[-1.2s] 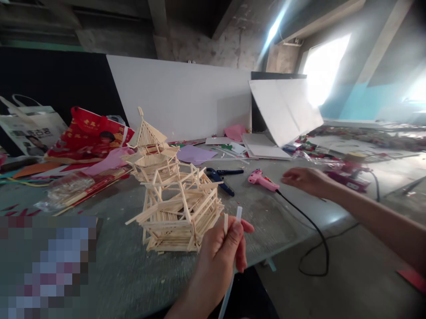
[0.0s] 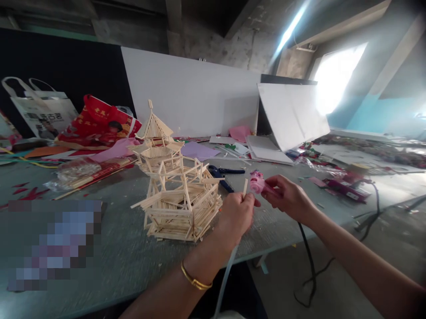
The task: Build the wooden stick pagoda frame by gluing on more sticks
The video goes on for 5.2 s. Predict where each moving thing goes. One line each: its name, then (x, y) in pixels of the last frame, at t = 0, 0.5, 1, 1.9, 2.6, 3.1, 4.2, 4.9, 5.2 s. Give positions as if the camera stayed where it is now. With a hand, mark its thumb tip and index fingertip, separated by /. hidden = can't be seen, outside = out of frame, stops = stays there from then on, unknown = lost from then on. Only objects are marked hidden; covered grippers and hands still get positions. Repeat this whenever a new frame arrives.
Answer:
pink hot glue gun: (257, 183) (262, 179) (275, 175) hidden hidden hidden (300, 220) hidden hidden
long translucent glue stick: (230, 262) (220, 266) hidden hidden (226, 281) hidden hidden (227, 275) hidden
short wooden stick: (245, 188) (249, 184) (250, 196) hidden (225, 210) (234, 225) (247, 185) (232, 185) (264, 209)
left hand: (254, 194)/(260, 205) (249, 191)/(252, 205) (251, 200)/(254, 213) unknown
right hand: (264, 194)/(266, 188) (268, 191)/(267, 175) (272, 192)/(279, 189) (277, 203)/(290, 198) (274, 207)/(283, 189) (281, 224)/(278, 219) (273, 199)/(263, 204) (274, 203)/(270, 207) (278, 207)/(274, 210)

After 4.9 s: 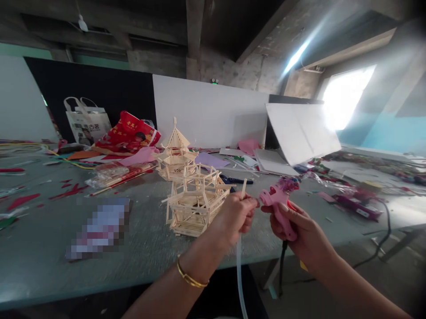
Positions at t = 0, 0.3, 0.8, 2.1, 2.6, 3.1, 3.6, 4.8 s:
pink hot glue gun: (278, 198) (283, 201) (290, 203) (269, 205) (267, 207) (268, 209) (284, 215) (281, 226)
long translucent glue stick: (239, 261) hidden hidden hidden hidden hidden (215, 292) hidden
short wooden stick: (244, 189) (270, 210) (251, 213) (273, 220) (274, 224) (272, 225) (243, 218) (234, 233)
left hand: (256, 201)/(251, 206) (260, 209)/(259, 212) (262, 213)/(258, 221) (252, 217)/(256, 218) (256, 218)/(257, 220) (252, 221)/(255, 222) (255, 222)/(255, 235) (250, 229)/(248, 243)
right hand: (279, 206)/(276, 209) (283, 209)/(279, 213) (286, 220)/(288, 226) (276, 207)/(269, 214) (275, 209)/(270, 219) (276, 211)/(266, 224) (282, 231)/(285, 241) (273, 246)/(277, 255)

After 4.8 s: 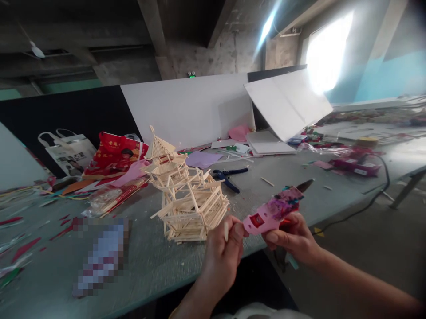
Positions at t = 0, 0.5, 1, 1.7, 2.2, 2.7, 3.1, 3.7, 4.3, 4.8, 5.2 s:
pink hot glue gun: (273, 212) (256, 193) (248, 179) (255, 174) (253, 169) (241, 169) (243, 168) (241, 175) (237, 176) (241, 174) (246, 169)
long translucent glue stick: hidden (228, 276) (241, 263) (249, 254) (255, 248) (253, 247) (252, 246) (248, 255) (251, 259) (253, 254) (254, 250)
short wooden stick: (226, 231) (225, 213) (234, 198) (257, 207) (232, 196) (239, 191) (225, 195) (225, 202) (232, 199) (238, 197) (241, 196)
left hand: (241, 224)/(243, 238) (240, 208)/(241, 218) (244, 196)/(246, 203) (262, 202)/(259, 205) (247, 192)/(252, 198) (244, 188)/(247, 198) (237, 187)/(245, 197) (237, 197)/(243, 201) (240, 197)/(239, 207) unknown
right hand: (267, 235)/(274, 242) (260, 208)/(255, 210) (256, 193)/(255, 181) (259, 182)/(259, 178) (259, 177)/(257, 169) (246, 178)/(245, 174) (250, 173)/(247, 168) (247, 182)/(244, 177) (246, 186)/(241, 180) (248, 183)/(245, 178) (251, 177)/(249, 173)

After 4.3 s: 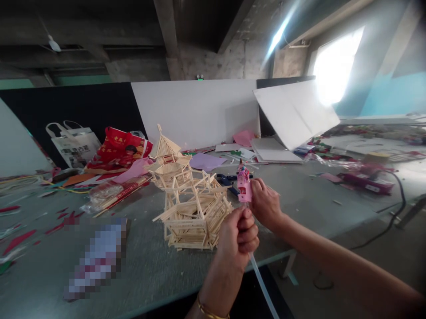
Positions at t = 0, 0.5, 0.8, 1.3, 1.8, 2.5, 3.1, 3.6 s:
pink hot glue gun: (244, 183) (248, 181) (254, 176) (252, 152) (271, 167) (306, 193) (306, 202) (303, 201)
long translucent glue stick: (259, 277) (261, 271) (263, 267) (277, 228) (313, 153) (364, 182) (363, 187) (357, 185)
short wooden stick: (239, 208) (245, 207) (249, 206) (262, 199) (241, 210) (255, 218) (250, 226) (251, 226)
right hand: (252, 194)/(247, 188) (255, 191)/(252, 186) (259, 186)/(257, 181) (252, 159)/(259, 161) (267, 152)/(264, 172) (315, 199)/(309, 217) (310, 212)/(318, 230) (303, 212)/(316, 227)

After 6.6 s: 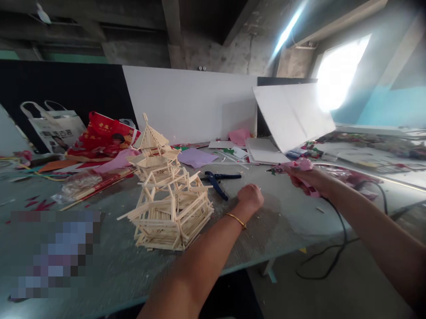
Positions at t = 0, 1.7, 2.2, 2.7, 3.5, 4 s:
pink hot glue gun: (296, 168) hidden hidden (242, 225) (223, 231) (187, 237)
long translucent glue stick: (346, 170) hidden hidden (277, 225) (250, 222) (209, 229)
short wooden stick: hidden (193, 247) (181, 249) (160, 255) (114, 283) (112, 289)
short wooden stick: hidden (190, 242) (179, 242) (151, 255) (100, 282) (82, 289)

